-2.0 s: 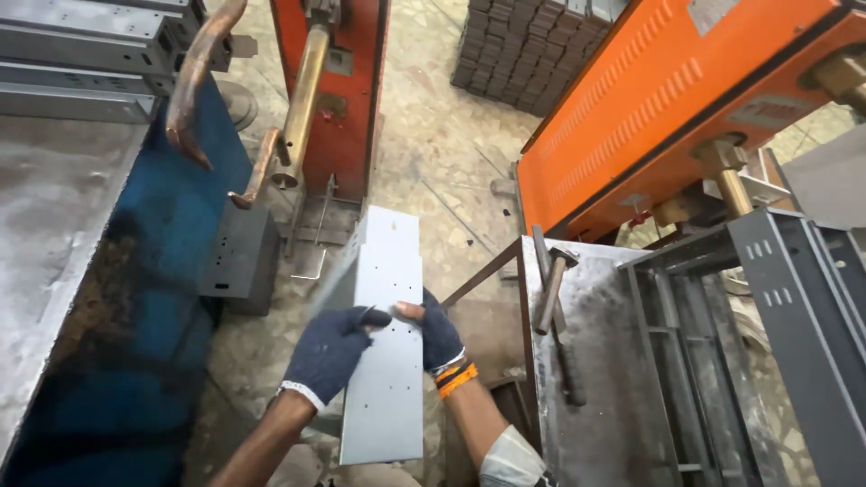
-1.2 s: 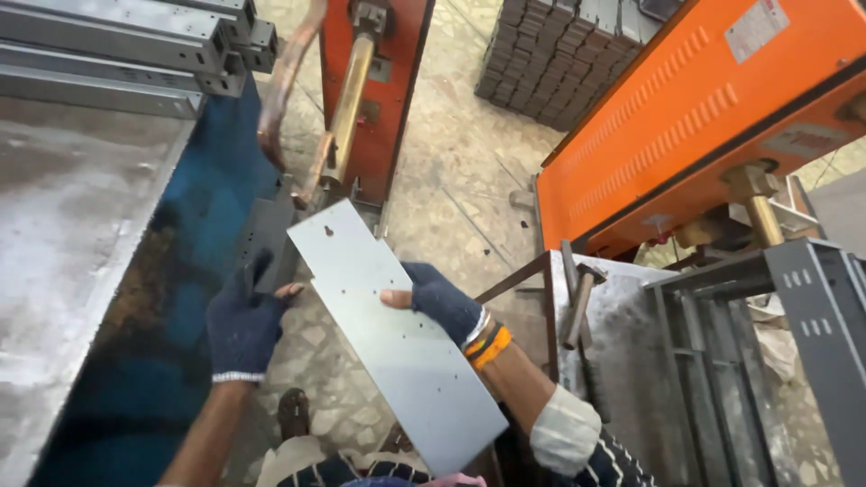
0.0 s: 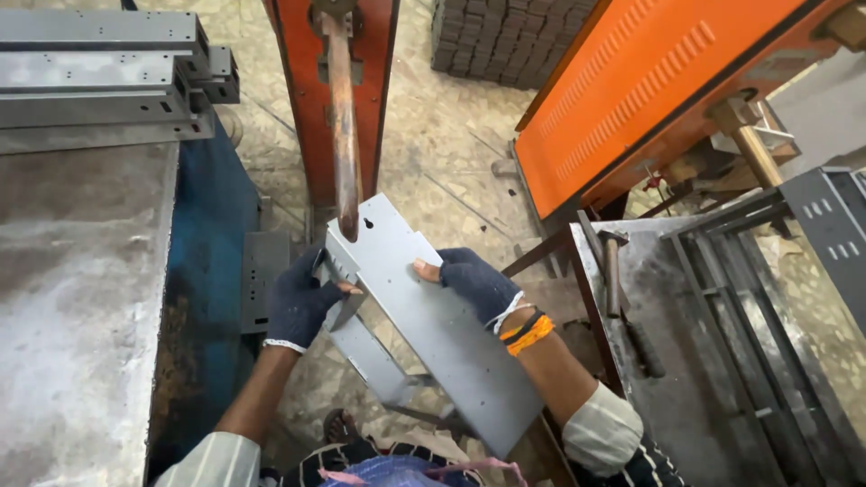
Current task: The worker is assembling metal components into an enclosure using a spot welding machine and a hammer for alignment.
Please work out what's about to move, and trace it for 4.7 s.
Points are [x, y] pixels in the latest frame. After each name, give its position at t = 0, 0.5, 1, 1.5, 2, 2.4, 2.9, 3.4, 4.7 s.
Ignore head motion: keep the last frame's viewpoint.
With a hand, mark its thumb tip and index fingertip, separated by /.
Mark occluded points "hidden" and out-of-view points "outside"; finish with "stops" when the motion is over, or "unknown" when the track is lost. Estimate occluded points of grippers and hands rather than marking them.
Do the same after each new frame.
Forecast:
gray sheet-metal enclosure frame: [426, 327] [419, 318] [419, 310] [411, 316] [412, 318] [421, 315] [427, 323] [428, 325] [442, 325]
small flat metal strip: [345, 310] [296, 258] [312, 245] [312, 240] [312, 235] hidden hidden hidden hidden
left hand: [351, 286]/[329, 246] [309, 255]/[307, 248] [316, 242]/[318, 220] [320, 227]/[328, 210] [334, 255]/[323, 221] [377, 265]/[327, 216] [381, 267]/[339, 213] [331, 238]/[333, 219] [381, 266]/[342, 224]
right hand: [417, 265]/[417, 280] [414, 267]/[417, 277] [414, 268]/[416, 276] [408, 270]/[414, 274] [401, 272]/[406, 274] [405, 267]/[416, 237] [386, 303]/[418, 217] [387, 309]/[420, 218] [396, 324]/[399, 233]

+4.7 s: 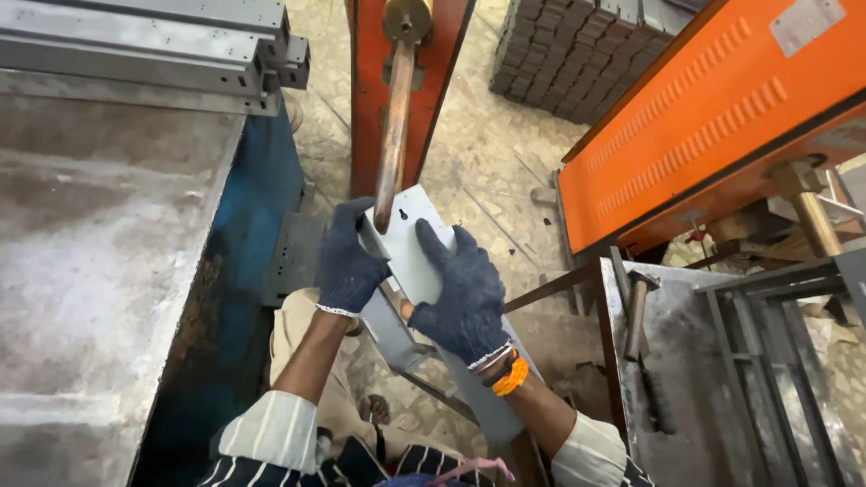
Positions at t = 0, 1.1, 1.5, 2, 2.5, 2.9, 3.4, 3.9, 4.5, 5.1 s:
gray sheet-metal enclosure frame: [444, 319] [438, 321] [437, 326] [435, 321] [435, 324] [438, 318] [434, 305] [436, 302] [462, 303] [476, 284]
left hand: [398, 253]/[370, 204] [402, 243]/[363, 206] [398, 246]/[371, 207] [392, 243]/[367, 204] [405, 245]/[370, 209] [403, 240]/[370, 203] [405, 233]/[369, 190] [400, 234]/[366, 194] [407, 262]/[368, 217] [415, 269]/[369, 232]
right hand: [401, 308]/[422, 222] [398, 312]/[412, 228] [393, 304]/[412, 220] [397, 304]/[409, 219] [394, 303]/[410, 223] [394, 295]/[408, 213] [389, 284]/[408, 204] [393, 279]/[405, 200] [410, 291]/[416, 214] [427, 291]/[408, 219]

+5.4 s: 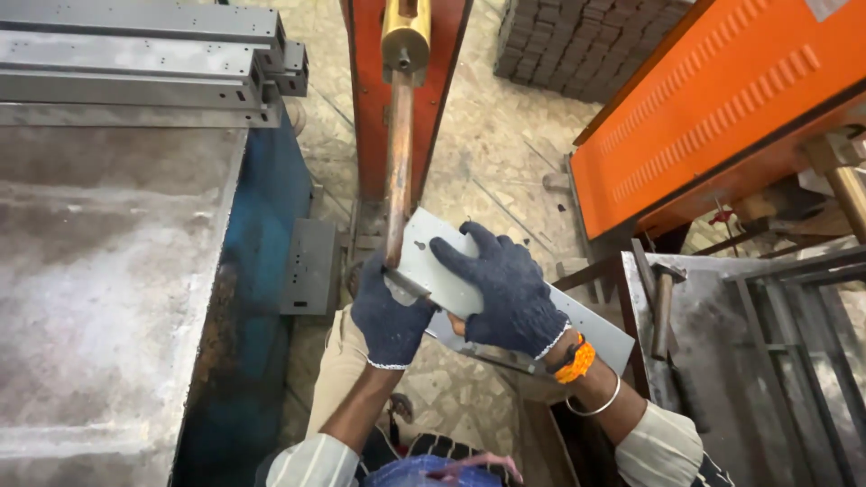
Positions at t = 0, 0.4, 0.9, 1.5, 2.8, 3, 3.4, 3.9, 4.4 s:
gray sheet-metal enclosure frame: [503, 303] [504, 294] [480, 344] [440, 350] outside [474, 452] [392, 404] [365, 396] [347, 365]
small flat metal strip: [407, 283] [408, 277] [401, 276] hidden [335, 343] [328, 305] [319, 296] [325, 278] [438, 333]
left hand: [435, 288]/[388, 251] [436, 283]/[390, 244] [431, 292]/[391, 238] [414, 288]/[399, 234] [332, 348]/[341, 352] [312, 328]/[332, 328] [301, 319]/[317, 324] [313, 318]/[324, 317] [422, 354]/[422, 329]
right hand: [454, 318]/[431, 244] [449, 315]/[432, 245] [436, 334]/[436, 253] [413, 331]/[465, 253] [449, 484]/[512, 388] outside/[537, 413] [530, 475]/[575, 407] [616, 379]/[604, 359] [418, 386]/[425, 374]

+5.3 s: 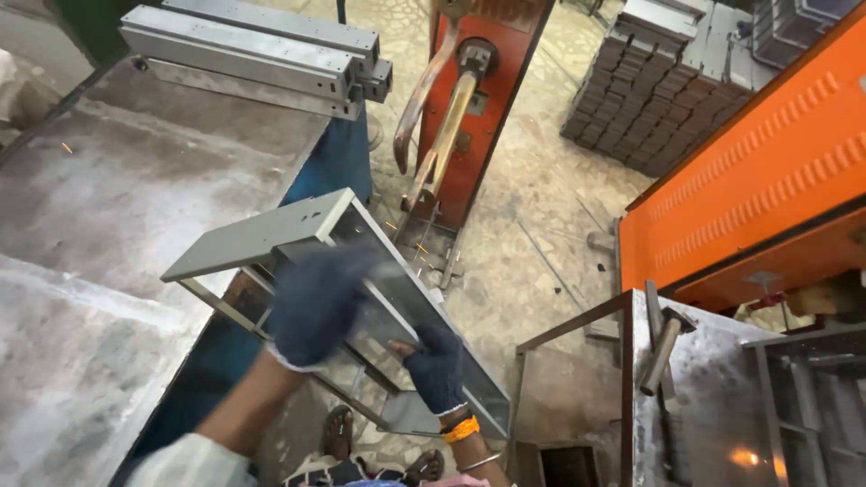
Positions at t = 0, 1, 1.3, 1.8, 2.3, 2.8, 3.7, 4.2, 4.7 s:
gray sheet-metal enclosure frame: [355, 311] [306, 356] [298, 320] [318, 271] [332, 257] [323, 253] [344, 248] stops
small flat metal strip: hidden [350, 259] [327, 227] [339, 183] [345, 164] [344, 179] [448, 203] [433, 197] [422, 206]
left hand: [358, 285]/[374, 257] [328, 269]/[334, 284] [300, 236]/[305, 246] [313, 186]/[320, 206] [323, 172]/[324, 178] [320, 189]/[333, 201] [372, 209]/[374, 174] stops
right hand: [391, 342]/[410, 344] [428, 330]/[428, 310] [364, 325]/[423, 257] [370, 266]/[435, 195] [391, 236]/[430, 175] [379, 233]/[435, 183] [456, 216]/[457, 204] [443, 195]/[441, 181] [439, 179]/[433, 171]

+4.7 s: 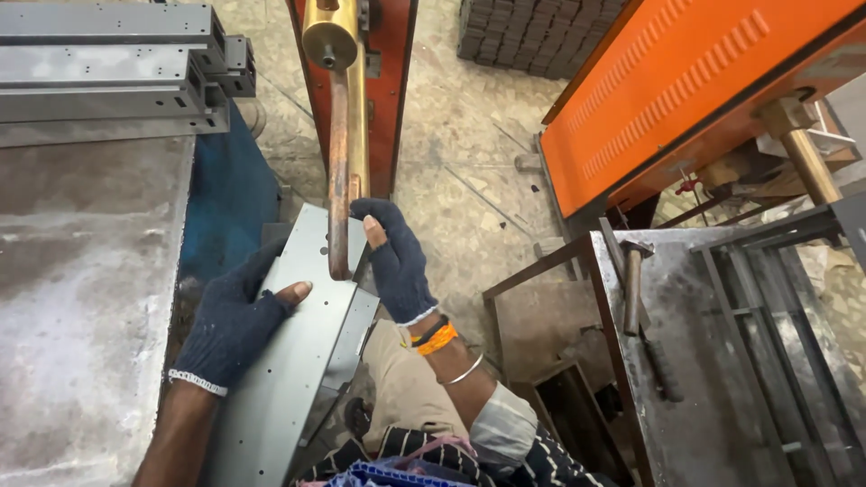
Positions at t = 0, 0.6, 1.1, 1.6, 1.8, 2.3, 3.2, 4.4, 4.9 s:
gray sheet-metal enclosure frame: [290, 349] [291, 354] [286, 367] [281, 367] [280, 365] [289, 357] [289, 360] [281, 361] [282, 362]
small flat metal strip: [363, 260] hidden hidden hidden hidden [358, 277] stops
left hand: [304, 287]/[288, 242] [304, 286]/[287, 241] [300, 291]/[286, 250] [294, 297]/[282, 255] [295, 296]/[280, 255] [296, 304]/[277, 264] [298, 307]/[280, 268] [294, 297]/[282, 257] [294, 297]/[284, 254]
right hand: [372, 223]/[360, 211] [331, 276]/[365, 215] [333, 276]/[362, 226] [331, 288]/[361, 229] [328, 289]/[361, 231] [363, 252]/[355, 231] [364, 249]/[358, 234] [335, 288]/[360, 230] [338, 286]/[362, 230]

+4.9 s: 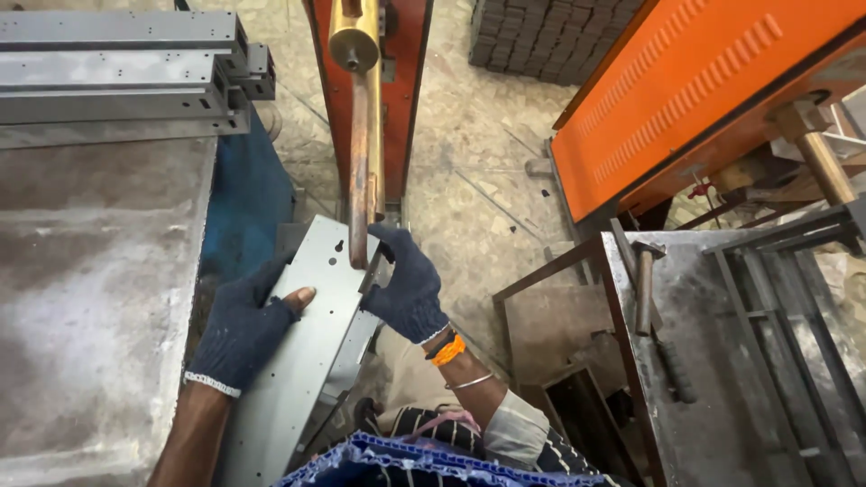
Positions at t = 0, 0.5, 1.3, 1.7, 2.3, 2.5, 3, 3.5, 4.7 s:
gray sheet-metal enclosure frame: [295, 354] [301, 340] [220, 311] [217, 305] [265, 370] [285, 382] [308, 425] [392, 435] [465, 346]
small flat metal strip: [371, 268] [376, 251] hidden hidden [400, 277] [400, 275] [449, 261] [439, 311] [535, 257]
left hand: [307, 291]/[297, 251] [313, 266]/[303, 232] [300, 243]/[270, 212] [301, 238]/[272, 219] [291, 271]/[278, 293] [291, 280]/[286, 305] [336, 316]/[330, 315] [445, 334]/[436, 332] [536, 282]/[523, 292]
right hand: [349, 282]/[372, 228] [351, 267]/[377, 210] [347, 318]/[376, 245] [357, 319]/[379, 243] [401, 291]/[398, 264] [408, 281]/[404, 268] [471, 280]/[468, 268] [578, 369]/[562, 341] [562, 429]/[563, 410]

